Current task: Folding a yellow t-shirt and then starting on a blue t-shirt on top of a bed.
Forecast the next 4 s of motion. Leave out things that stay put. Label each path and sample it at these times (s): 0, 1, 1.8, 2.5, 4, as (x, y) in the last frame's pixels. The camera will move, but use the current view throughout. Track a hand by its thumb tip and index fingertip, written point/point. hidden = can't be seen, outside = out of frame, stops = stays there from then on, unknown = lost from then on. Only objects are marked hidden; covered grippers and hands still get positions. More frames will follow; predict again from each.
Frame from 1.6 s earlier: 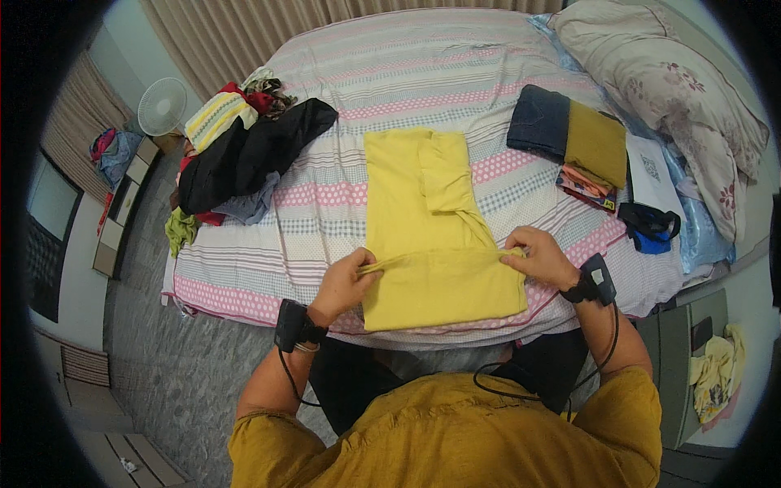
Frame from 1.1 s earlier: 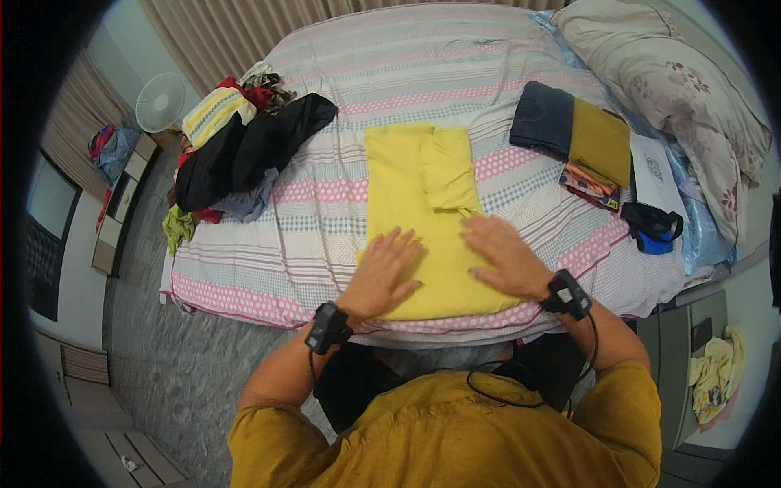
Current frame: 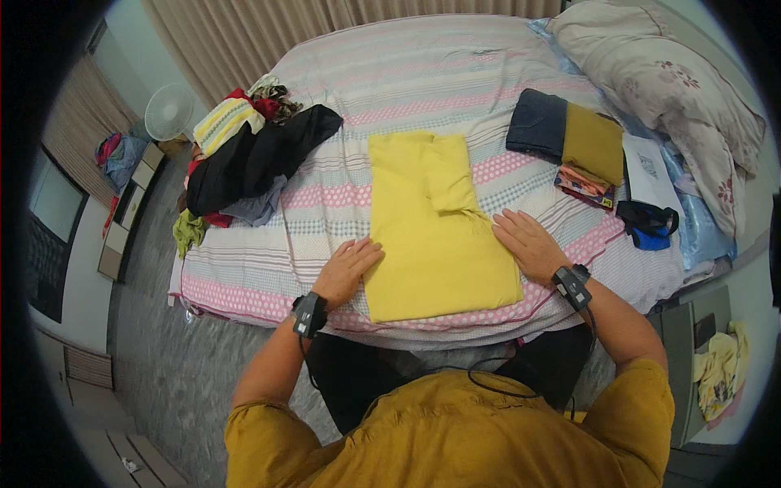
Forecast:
yellow t-shirt: (433, 234) (434, 231) (429, 216) (431, 220) (430, 243)
left hand: (360, 271)/(377, 250) (384, 282)/(402, 255) (379, 245)/(385, 240) (371, 241)/(355, 212) (369, 301)/(385, 284)
right hand: (506, 254)/(494, 228) (490, 266)/(470, 256) (480, 227)/(476, 219) (492, 218)/(507, 184) (514, 277)/(496, 262)

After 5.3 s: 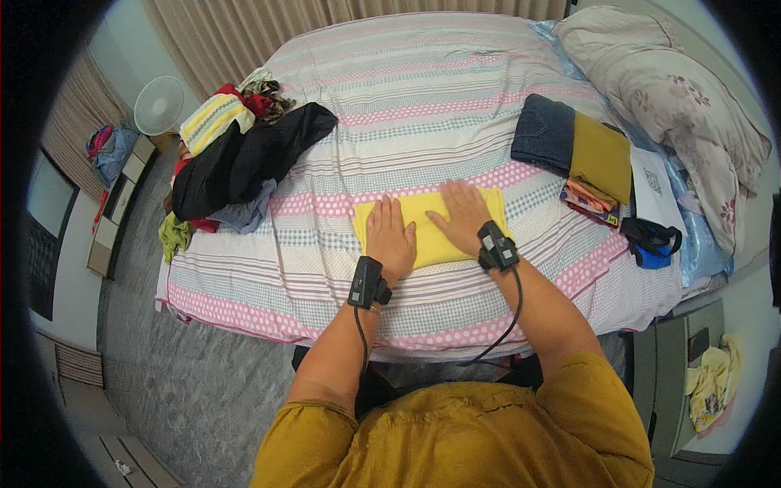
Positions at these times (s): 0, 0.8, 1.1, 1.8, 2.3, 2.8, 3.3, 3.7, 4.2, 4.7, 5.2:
yellow t-shirt: (427, 227) (428, 237) (451, 262) (626, 173) (591, 154) (594, 150) (598, 156) stops
blue t-shirt: (248, 212) (248, 212) (248, 212) (248, 212) (248, 212) (248, 212) (234, 211) (279, 202) (424, 248) (433, 259) (416, 281)
left hand: (408, 228)/(391, 204) (367, 229)/(354, 213) (356, 227)/(347, 213) (387, 222)/(381, 204) (368, 232)/(363, 218) (373, 232)/(366, 215) (261, 224)/(237, 219) (313, 215)/(304, 208) (453, 272)/(445, 242) (378, 257)/(377, 239) (296, 229)/(301, 224)
right hand: (427, 217)/(443, 186) (423, 227)/(432, 200) (440, 253)/(437, 244) (630, 165)/(637, 161) (582, 156)/(591, 145) (584, 170)/(595, 157) (541, 219)/(541, 196) (545, 225)/(546, 202) (537, 221)/(539, 198) (458, 263)/(455, 243) (498, 207)/(499, 196)

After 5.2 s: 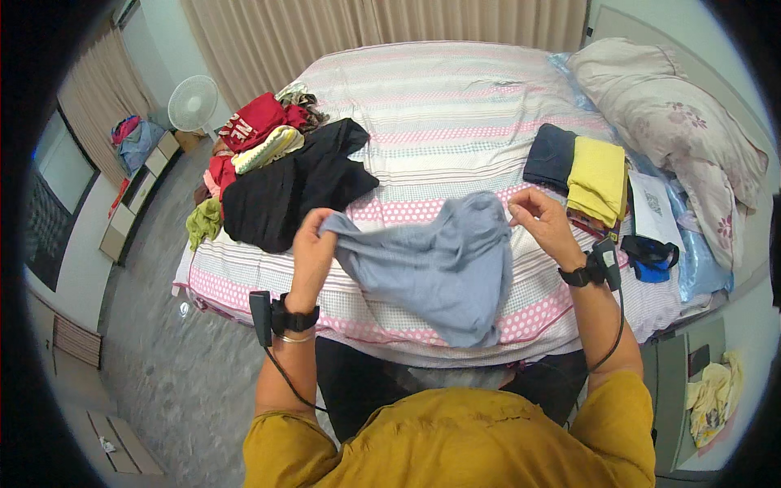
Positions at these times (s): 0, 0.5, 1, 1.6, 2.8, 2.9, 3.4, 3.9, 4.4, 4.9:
blue t-shirt: (437, 266) (423, 287) (441, 116) (456, 254) (439, 248) stops
black garment: (287, 195) (287, 195) (287, 195) (287, 195) (261, 190) (257, 194) (202, 261) (289, 344) stops
dark charcoal garment: (338, 138) (338, 138) (338, 138) (338, 138) (338, 138) (338, 138) (338, 138) (338, 138) (323, 148) (278, 198)
yellow and white striped cloth: (269, 148) (269, 148) (269, 148) (269, 148) (269, 148) (269, 148) (269, 148) (269, 148) (269, 148) (250, 167)
left hand: (332, 224)/(337, 220) (327, 253)/(340, 254) (329, 180)/(326, 156) (380, 237)/(363, 225) (286, 212)/(286, 200) (291, 248)/(294, 244) (190, 316)/(190, 311) (227, 269)/(218, 264) (321, 177)/(313, 149) (244, 220)/(241, 214)
right hand: (506, 215)/(507, 207) (448, 250)/(443, 242) (543, 141)/(549, 123) (493, 249)/(497, 233) (505, 264)/(504, 237) (506, 264)/(505, 237) (506, 260)/(504, 234) (506, 255)/(503, 231) (506, 266)/(504, 241) (484, 239)/(486, 211)

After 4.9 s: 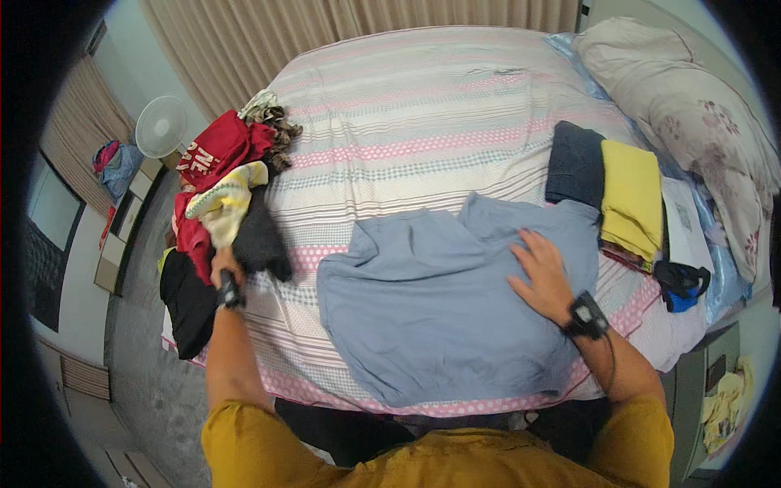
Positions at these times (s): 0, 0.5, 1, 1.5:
dark charcoal garment: (260, 240) (232, 335) (258, 455) hidden
yellow and white striped cloth: (227, 201) (202, 278) (265, 411) hidden
left hand: (230, 260)/(226, 253) (204, 369)/(198, 369) (212, 445)/(209, 443) (265, 332)/(261, 325)
right hand: (509, 282)/(511, 248) (475, 256)/(472, 230) (485, 248)/(486, 243) (480, 243)/(483, 235)

